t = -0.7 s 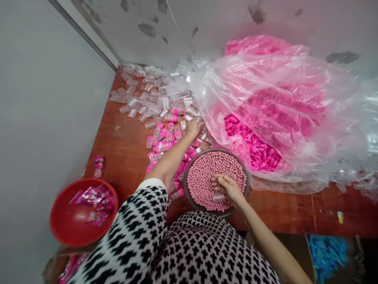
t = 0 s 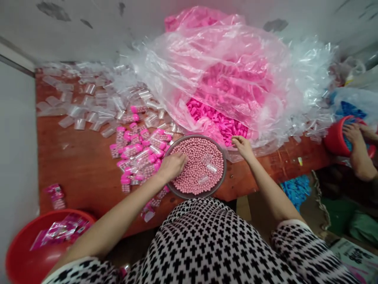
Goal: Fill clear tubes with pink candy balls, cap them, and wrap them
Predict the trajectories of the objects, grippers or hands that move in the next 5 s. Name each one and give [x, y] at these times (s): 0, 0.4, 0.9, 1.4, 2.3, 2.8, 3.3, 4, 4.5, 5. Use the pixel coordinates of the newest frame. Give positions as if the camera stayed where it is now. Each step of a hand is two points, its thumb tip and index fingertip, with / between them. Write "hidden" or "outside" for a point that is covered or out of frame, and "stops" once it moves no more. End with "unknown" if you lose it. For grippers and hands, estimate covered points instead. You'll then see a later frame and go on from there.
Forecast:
clear plastic tube: [184, 160] [199, 160] [198, 161] [205, 171] [204, 177] [201, 176] [201, 178] [204, 179] [199, 173] [152, 143]
pink cap: hidden hidden [234, 137] [210, 168] [208, 173] [204, 174] [205, 175] [202, 170] [197, 164] [157, 137]
left hand: [185, 160]/[186, 160] [199, 159]/[200, 160] [202, 161]/[203, 156] [208, 174]/[210, 165] [210, 180]/[207, 183] [207, 181]/[203, 185] [206, 181]/[206, 182] [202, 177]/[203, 172] [198, 170]/[200, 170] [148, 150]/[149, 146]
right hand: [233, 139]/[230, 138] [229, 136]/[229, 133] [229, 140]/[232, 136] [214, 174]/[207, 168] [212, 182]/[211, 179] [207, 185]/[210, 181] [207, 184]/[209, 179] [200, 188]/[201, 163] [197, 175]/[197, 159] [194, 168]/[191, 155]

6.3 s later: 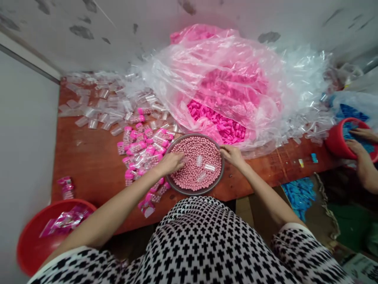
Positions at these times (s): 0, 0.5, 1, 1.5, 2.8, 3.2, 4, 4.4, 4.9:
clear plastic tube: [182, 160] [197, 159] [194, 155] [198, 163] [200, 173] [199, 172] [197, 174] [162, 153] hidden
pink cap: hidden [218, 115] [219, 122] [207, 162] [204, 172] [202, 173] [204, 171] [170, 148] hidden
clear plastic tube: [201, 177] [201, 177] [201, 177] [201, 177] [201, 177] [201, 177] [201, 177] [201, 177] [189, 174]
left hand: [182, 162]/[183, 162] [197, 158]/[198, 159] [197, 157]/[199, 152] [199, 167]/[202, 160] [202, 175]/[205, 171] [201, 174]/[204, 168] [200, 176]/[203, 171] [167, 157]/[167, 146] [189, 177]/[192, 171]
right hand: [220, 150]/[217, 148] [218, 117]/[216, 113] [216, 124]/[217, 120] [205, 169]/[202, 158] [202, 177]/[204, 175] [203, 179]/[202, 170] [205, 172]/[201, 171] [208, 155]/[204, 153] [199, 177]/[199, 175]

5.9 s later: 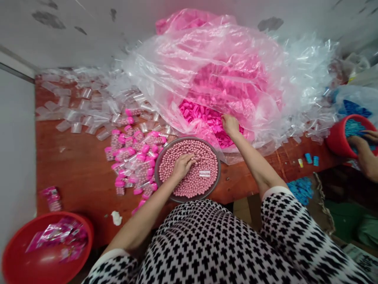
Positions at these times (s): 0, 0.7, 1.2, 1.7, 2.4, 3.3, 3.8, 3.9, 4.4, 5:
clear plastic tube: [193, 159] [188, 173] [185, 175] [185, 173] [184, 188] [181, 190] [184, 189] [184, 191] [181, 190] [190, 185]
pink cap: [223, 118] [222, 137] [213, 167] [216, 165] [192, 182] [201, 171] [189, 175] [191, 177] [191, 174] [191, 170]
left hand: [195, 160]/[197, 158] [192, 171]/[195, 163] [185, 166]/[186, 164] [189, 167]/[191, 161] [190, 184]/[194, 172] [187, 185]/[191, 172] [192, 186]/[195, 180] [192, 188]/[196, 183] [195, 188]/[197, 188] [192, 180]/[194, 173]
right hand: [223, 120]/[221, 118] [220, 138]/[218, 135] [212, 173]/[210, 165] [216, 172]/[214, 164] [196, 189]/[189, 180] [201, 182]/[199, 169] [194, 187]/[194, 181] [196, 187]/[196, 183] [194, 193]/[177, 182] [190, 181]/[193, 164]

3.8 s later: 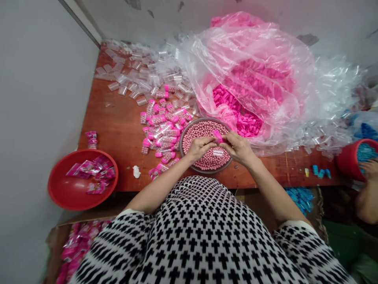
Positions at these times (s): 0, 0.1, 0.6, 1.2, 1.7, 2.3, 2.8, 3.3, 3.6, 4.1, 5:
clear plastic tube: [214, 141] [215, 142] [210, 143] [214, 147] [178, 124] hidden hidden hidden hidden hidden hidden
pink cap: [217, 136] [218, 138] [216, 138] [214, 139] [184, 121] hidden hidden hidden hidden hidden hidden
clear plastic tube: hidden hidden hidden hidden [218, 150] [214, 141] [211, 140] [210, 142] [216, 137] [211, 131] [218, 150]
pink cap: hidden hidden hidden hidden hidden hidden hidden hidden [236, 109] [242, 107] [221, 144]
left hand: [217, 145]/[219, 143] [218, 145]/[220, 145] [218, 150]/[217, 152] [214, 145]/[216, 143] [183, 128]/[181, 122] [210, 143]/[213, 142] [208, 139]/[206, 136] [208, 142]/[208, 145] [215, 140]/[217, 138] [212, 133]/[213, 130] [222, 153]/[224, 150]
right hand: [221, 144]/[220, 143] [221, 146]/[221, 144] [216, 153]/[207, 138] [211, 148]/[216, 135] [211, 140]/[216, 124] [215, 146]/[213, 139] [212, 144]/[212, 143] unknown

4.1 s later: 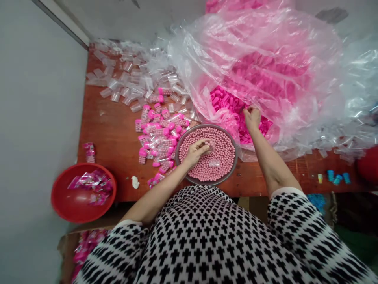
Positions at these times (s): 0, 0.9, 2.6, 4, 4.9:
clear plastic tube: [209, 145] [215, 173] [172, 143] hidden hidden
pink cap: [246, 110] [219, 164] [181, 134] hidden hidden
clear plastic tube: [214, 164] [214, 164] [214, 164] [205, 154] [214, 151]
left hand: [210, 146]/[211, 141] [220, 173]/[223, 169] [180, 142]/[178, 134] [203, 154]/[204, 156] [216, 154]/[217, 147]
right hand: [246, 110]/[245, 112] [222, 173]/[221, 169] [208, 159]/[211, 142] [232, 141]/[231, 140] [251, 132]/[250, 127]

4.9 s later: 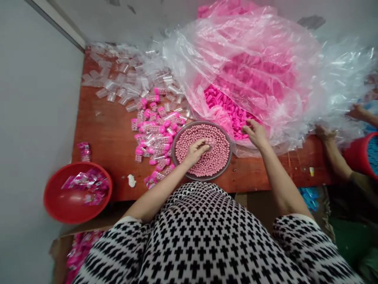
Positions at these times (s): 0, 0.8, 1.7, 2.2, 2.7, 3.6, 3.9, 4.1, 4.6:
clear plastic tube: [209, 145] [211, 154] [211, 155] [207, 155] [205, 154] hidden hidden hidden hidden
pink cap: [245, 129] [214, 151] [213, 155] [206, 148] [202, 146] hidden hidden hidden hidden
clear plastic tube: hidden hidden hidden hidden hidden hidden hidden [171, 106] [191, 139]
left hand: [210, 147]/[211, 141] [215, 161]/[217, 158] [212, 160]/[214, 161] [206, 156]/[206, 155] [203, 152]/[204, 150] [174, 104]/[172, 104] unknown
right hand: [244, 126]/[242, 122] [218, 160]/[214, 153] [212, 163]/[207, 148] [202, 164]/[208, 141] [199, 157]/[202, 140] [205, 145]/[203, 139] [205, 143]/[202, 139] [205, 144]/[203, 140] [244, 122]/[245, 119]

